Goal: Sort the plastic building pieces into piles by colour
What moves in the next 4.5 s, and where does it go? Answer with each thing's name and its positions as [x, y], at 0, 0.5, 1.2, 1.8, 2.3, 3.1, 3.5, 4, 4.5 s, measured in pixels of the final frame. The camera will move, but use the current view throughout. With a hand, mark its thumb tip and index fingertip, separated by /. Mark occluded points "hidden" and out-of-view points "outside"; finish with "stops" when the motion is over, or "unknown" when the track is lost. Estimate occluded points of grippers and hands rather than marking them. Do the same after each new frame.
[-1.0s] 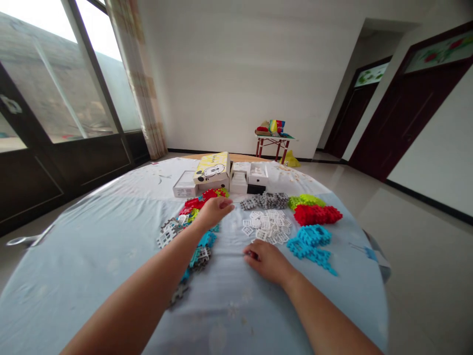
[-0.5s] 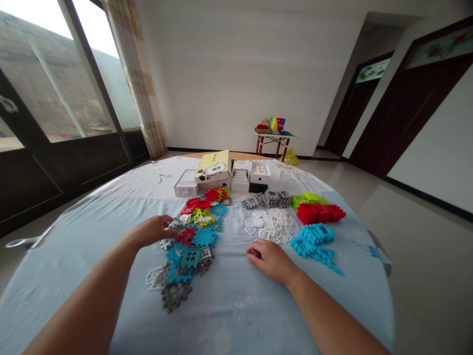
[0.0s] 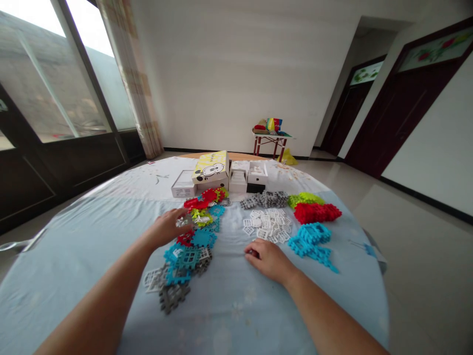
grey lattice building piece: [183, 223] [182, 222] [253, 196] hidden hidden hidden hidden hidden hidden
grey frame building piece: [168, 236] [168, 236] [168, 236] [168, 236] [167, 229] [157, 231] [175, 204] [251, 193] hidden
left hand: [190, 226]/[189, 214] [187, 228]/[184, 214] [254, 199]/[247, 188] [186, 204]/[183, 205] [170, 225]/[164, 224] [162, 238]/[159, 229] [181, 212]/[173, 202] [252, 200]/[246, 190] [203, 197]/[201, 196]

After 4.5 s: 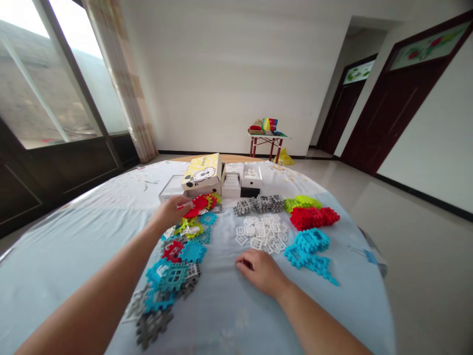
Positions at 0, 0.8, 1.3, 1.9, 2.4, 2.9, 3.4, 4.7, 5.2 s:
blue toothed building piece: [208, 219] [208, 219] [208, 219] [208, 219] [215, 211] [213, 219] [212, 217] hidden [291, 249]
red toothed building piece: hidden [187, 214] [192, 216] hidden hidden hidden hidden [202, 223] [202, 223]
left hand: [193, 206]/[191, 203] [191, 215]/[193, 215] [192, 210]/[192, 207] [212, 225]/[210, 225] [213, 213]/[209, 219] [218, 225]/[211, 219] [215, 226]/[207, 218] unknown
right hand: [240, 265]/[237, 267] [240, 266]/[237, 268] [240, 267]/[237, 268] [241, 267]/[236, 267] [241, 267]/[237, 266] [241, 265]/[237, 264] [241, 266]/[237, 265] [254, 250]/[249, 249] [302, 258]/[280, 243]

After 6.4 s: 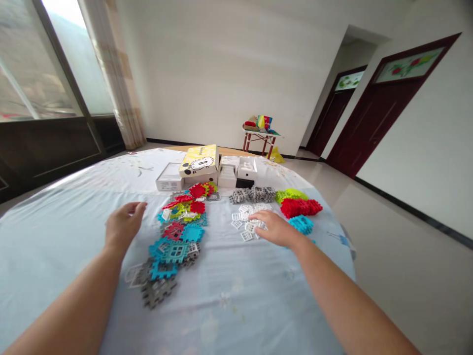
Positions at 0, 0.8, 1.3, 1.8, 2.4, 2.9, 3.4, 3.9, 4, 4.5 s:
solid blue toothed plate: [192, 234] [196, 233] [213, 220] [214, 220] [217, 219] [218, 218] [219, 221] [241, 215] [259, 217] [281, 225]
teal window building piece: [175, 252] [192, 237] [202, 228] [207, 228] [212, 227] stops
small white window pane: [140, 276] hidden hidden [183, 270] [185, 266] stops
small white window pane: [132, 274] [135, 275] [135, 275] [175, 257] [176, 253] stops
blue open frame piece: [164, 269] [158, 260] hidden hidden [192, 239] [192, 239] hidden hidden hidden hidden
blue toothed frame piece: [160, 248] [176, 234] [185, 227] [181, 225] [185, 225] stops
dark grey toothed plate: [159, 291] [157, 289] hidden hidden [192, 245] stops
left hand: [146, 206]/[144, 206] [136, 207]/[141, 208] [135, 207]/[141, 208] [141, 208]/[145, 209] [153, 208]/[155, 210] stops
right hand: [258, 231]/[247, 221] [145, 291]/[144, 270] [138, 282]/[136, 268] [175, 255]/[173, 251] [219, 220]/[211, 214] [228, 213]/[222, 209] [216, 227]/[221, 216] [238, 223]/[241, 209] [255, 225]/[258, 211] [268, 223]/[270, 213]

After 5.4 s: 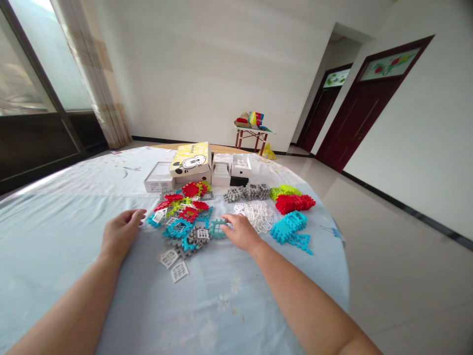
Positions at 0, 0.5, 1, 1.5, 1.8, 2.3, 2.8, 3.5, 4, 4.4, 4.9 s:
teal window building piece: [217, 229] [219, 230] [222, 230] [246, 224] [280, 220] [287, 220] [293, 220] [293, 220] [293, 220] hidden hidden
grey toothed building piece: [197, 238] [197, 238] [197, 238] [197, 238] [197, 238] [197, 238] [197, 238] [201, 230] [208, 233] [231, 196] hidden
right hand: [222, 226]/[220, 218] [217, 236]/[214, 222] [218, 240]/[216, 223] [244, 234]/[235, 214] [284, 229]/[269, 210] [268, 220]/[257, 210] [207, 247]/[199, 235] [209, 228]/[206, 221] [204, 249]/[203, 225] [226, 204]/[232, 189] [223, 207]/[219, 201]

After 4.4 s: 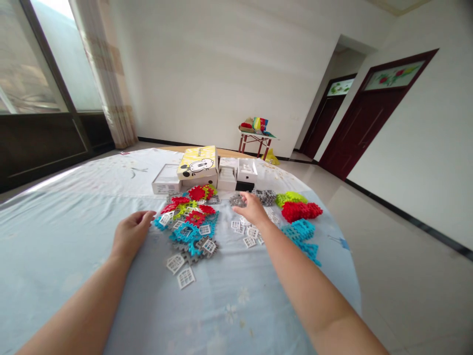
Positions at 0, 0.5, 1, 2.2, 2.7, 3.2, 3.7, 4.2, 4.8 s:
grey window building piece: [208, 248] [208, 248] [208, 248] [226, 224] [241, 189] [241, 197] stops
small white window pane: [209, 246] [209, 246] [208, 247] [219, 235] [219, 235] [219, 236] hidden hidden hidden
small white window pane: [186, 278] [186, 278] [186, 278] [186, 278] [186, 278] [186, 278] [186, 278] [186, 278] [190, 264]
right hand: [233, 209]/[239, 194] [231, 212]/[226, 206] [208, 264]/[203, 242] [227, 236]/[224, 214] [240, 195]/[244, 184] [221, 234]/[217, 226] [228, 234]/[225, 234] [217, 240]/[211, 235] [193, 264]/[192, 263]

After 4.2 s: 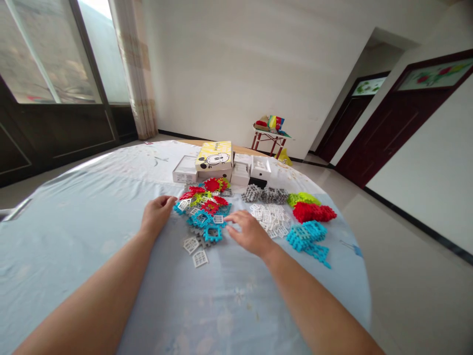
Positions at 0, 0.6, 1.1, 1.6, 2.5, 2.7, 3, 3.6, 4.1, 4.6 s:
small white window pane: [200, 258] [205, 246] [254, 209] hidden hidden hidden hidden hidden hidden hidden
small white window pane: [191, 245] [191, 245] [191, 245] [190, 245] [262, 205] [272, 203] hidden hidden hidden hidden
blue open frame piece: [213, 233] [213, 233] [213, 233] [213, 233] [213, 233] [213, 233] [213, 233] [218, 226] [228, 228] [261, 213]
left hand: [176, 199]/[176, 202] [175, 199]/[176, 202] [175, 200]/[176, 202] [164, 195]/[166, 198] [168, 197]/[168, 200] stops
right hand: [230, 228]/[225, 222] [208, 245]/[207, 245] [251, 209]/[247, 203] [189, 251]/[182, 240] [257, 206]/[254, 201] [269, 204]/[265, 197] [251, 211]/[246, 207] [224, 238]/[223, 233] [226, 240]/[225, 224] [255, 221]/[258, 207]

